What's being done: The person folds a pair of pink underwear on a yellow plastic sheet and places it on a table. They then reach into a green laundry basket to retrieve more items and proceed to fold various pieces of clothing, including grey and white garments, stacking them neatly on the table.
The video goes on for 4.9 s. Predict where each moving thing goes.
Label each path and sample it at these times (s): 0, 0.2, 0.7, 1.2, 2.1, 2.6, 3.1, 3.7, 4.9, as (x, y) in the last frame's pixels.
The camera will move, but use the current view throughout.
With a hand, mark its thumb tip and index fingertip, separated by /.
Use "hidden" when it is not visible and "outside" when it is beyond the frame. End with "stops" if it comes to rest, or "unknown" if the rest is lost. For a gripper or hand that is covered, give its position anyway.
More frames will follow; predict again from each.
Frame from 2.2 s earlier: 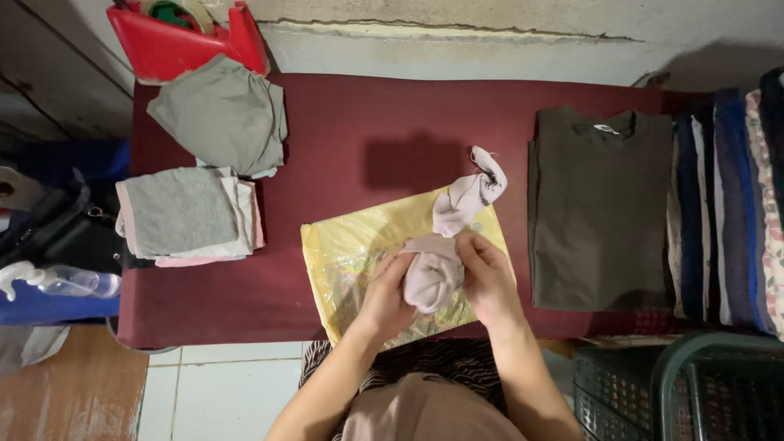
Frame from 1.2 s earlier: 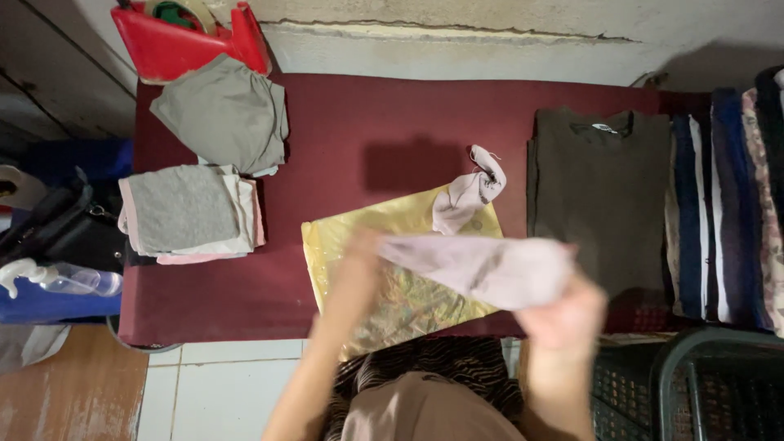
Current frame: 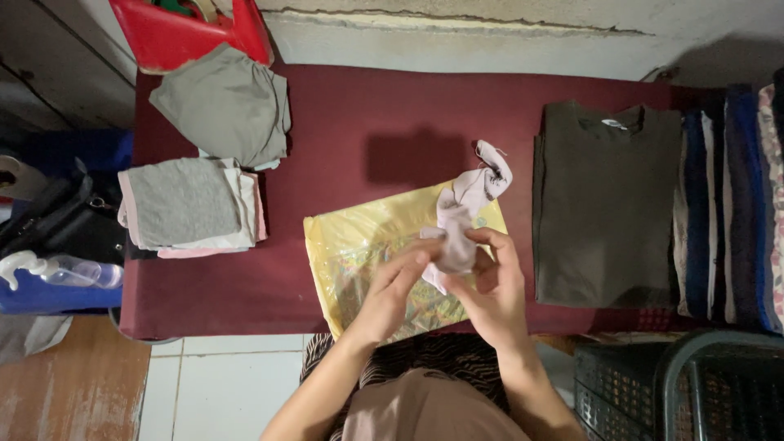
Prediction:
pale pink sock: (448, 251) (448, 257) (437, 239) (410, 243) (431, 249) (440, 253) (428, 245) (417, 243) (424, 229)
pale pink sock: (478, 185) (478, 185) (478, 185) (478, 185) (478, 185) (478, 185) (478, 185) (464, 194) (431, 259)
left hand: (423, 257)/(438, 246) (445, 291)/(422, 219) (330, 259)/(327, 229) (339, 251)/(315, 234) (368, 263)/(351, 218) (367, 275)/(368, 233) (419, 278)/(426, 240) (415, 260)/(407, 223) (400, 256)/(421, 243)
right hand: (447, 273)/(465, 234) (474, 267)/(474, 251) (583, 237)/(581, 235) (473, 247)/(483, 226) (512, 246)/(522, 232) (532, 241)/(538, 246) (453, 258)/(457, 232) (449, 228)/(448, 213) (471, 243)/(459, 237)

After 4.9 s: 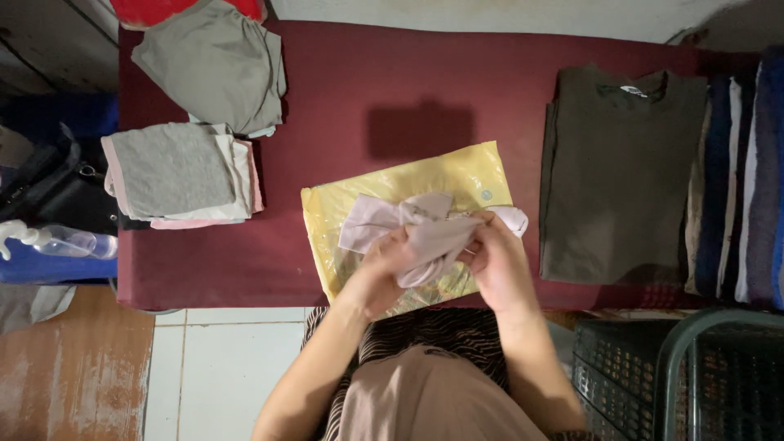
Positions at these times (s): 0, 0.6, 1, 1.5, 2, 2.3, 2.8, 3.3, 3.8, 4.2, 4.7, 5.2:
pale pink sock: (435, 245) (424, 262) (446, 257) (424, 252) (440, 251) (444, 255) (426, 255) (409, 244) (429, 239) (412, 256) (423, 271) (420, 241)
left hand: (402, 240)/(424, 227) (397, 221)/(421, 231) (414, 245)/(422, 233) (400, 244)/(425, 236) (417, 252)/(421, 235) (419, 263)/(427, 252) (406, 260)/(432, 244) (412, 251)/(422, 237) (416, 246)/(427, 237) (387, 239)/(422, 223) (425, 276)/(436, 251) (417, 259)/(424, 252)
right hand: (477, 227)/(464, 220) (443, 271)/(432, 247) (481, 249)/(449, 228) (461, 257)/(448, 237) (465, 257)/(453, 232) (468, 258)/(450, 234) (467, 233)/(460, 235) (441, 262)/(443, 252) (480, 236)/(471, 238) (453, 239)/(446, 243) (463, 235)/(457, 239) (464, 249)/(458, 232)

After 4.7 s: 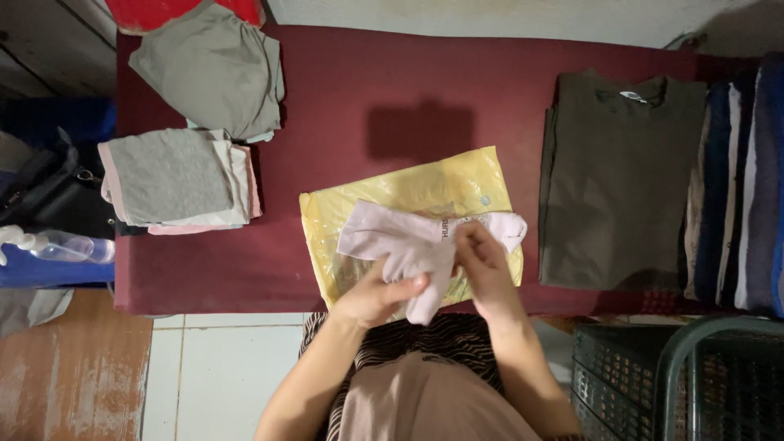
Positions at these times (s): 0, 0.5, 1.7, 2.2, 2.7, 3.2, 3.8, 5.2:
pale pink sock: (431, 228) (431, 228) (431, 228) (431, 228) (431, 228) (431, 228) (432, 237) (437, 246)
pale pink sock: (421, 272) (418, 242) (425, 242) (432, 246) (435, 242) (428, 238) (432, 241) (447, 248)
left hand: (424, 278)/(434, 252) (416, 260)/(423, 253) (368, 241)/(362, 227) (354, 244)/(355, 230) (354, 236)/(336, 237) (366, 246)/(369, 218) (421, 254)/(425, 233) (446, 292)/(438, 236)
right hand: (462, 237)/(456, 240) (463, 251)/(456, 234) (500, 240)/(514, 227) (541, 239)/(551, 235) (528, 239)/(534, 237) (479, 257)/(473, 245) (445, 252)/(443, 227) (464, 244)/(452, 217)

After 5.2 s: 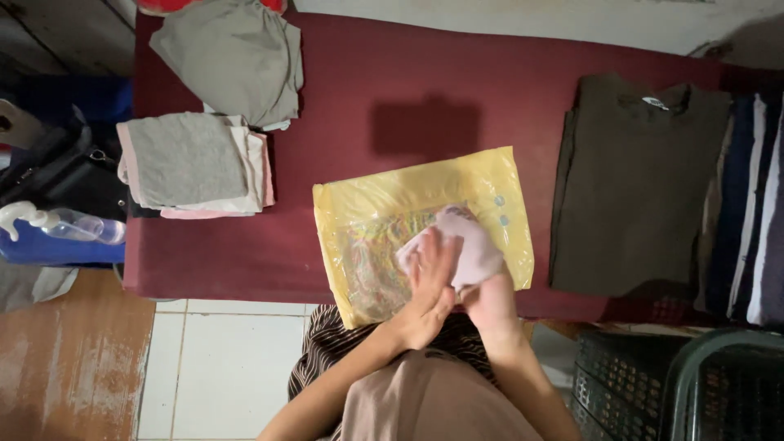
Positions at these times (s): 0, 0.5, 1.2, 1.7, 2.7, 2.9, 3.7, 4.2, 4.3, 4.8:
pale pink sock: (456, 249) (353, 277) (321, 220) hidden hidden hidden hidden hidden hidden hidden
pale pink sock: (458, 250) (388, 275) (277, 227) hidden hidden hidden hidden hidden hidden hidden
left hand: (456, 294)/(450, 237) (350, 274)/(351, 242) (354, 220)/(332, 181) (396, 191)/(360, 144) outside outside outside outside outside outside
right hand: (476, 246)/(465, 218) (449, 259)/(435, 231) (458, 214)/(482, 182) (563, 219)/(594, 204) outside outside outside outside outside outside

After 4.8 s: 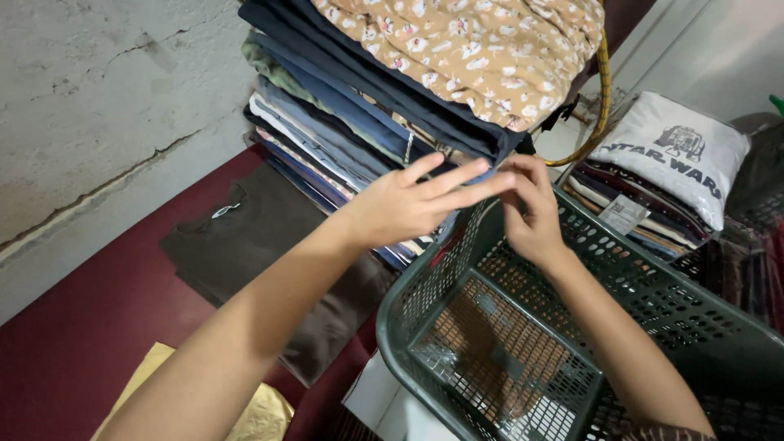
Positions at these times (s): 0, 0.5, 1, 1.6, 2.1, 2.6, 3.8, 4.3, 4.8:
green laundry basket: (567, 321) (567, 321) (567, 321) (567, 321) (567, 321) (576, 323) (593, 330) stops
left hand: (438, 209)/(451, 201) (444, 225)/(453, 218) (443, 225)/(442, 217) (436, 210)/(460, 207) (412, 158)/(437, 142) (437, 251)/(434, 243) (424, 218)/(422, 218) (420, 241)/(415, 237) (412, 236)/(408, 232)
right hand: (504, 194)/(494, 181) (488, 211)/(474, 196) (477, 240)/(467, 221) (467, 247)/(454, 231) (474, 248)/(458, 236) (480, 239)/(463, 230) (456, 249)/(445, 226) (458, 245)/(448, 218) (455, 248)/(438, 230)

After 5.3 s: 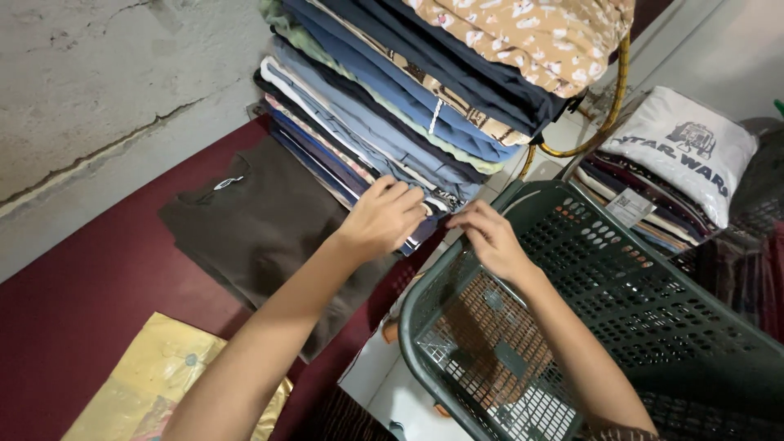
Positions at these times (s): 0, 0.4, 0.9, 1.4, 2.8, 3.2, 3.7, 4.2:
left hand: (422, 218)/(419, 214) (427, 213)/(422, 216) (415, 237)/(424, 226) (403, 227)/(419, 215) (393, 257)/(407, 240) (399, 249)/(402, 236) (397, 248)/(405, 235) (401, 264)/(401, 254)
right hand: (469, 229)/(453, 224) (466, 238)/(445, 233) (460, 236)/(444, 223) (446, 247)/(430, 246) (445, 244)/(428, 230) (441, 260)/(430, 246) (442, 275)/(422, 255) (439, 269)/(421, 240)

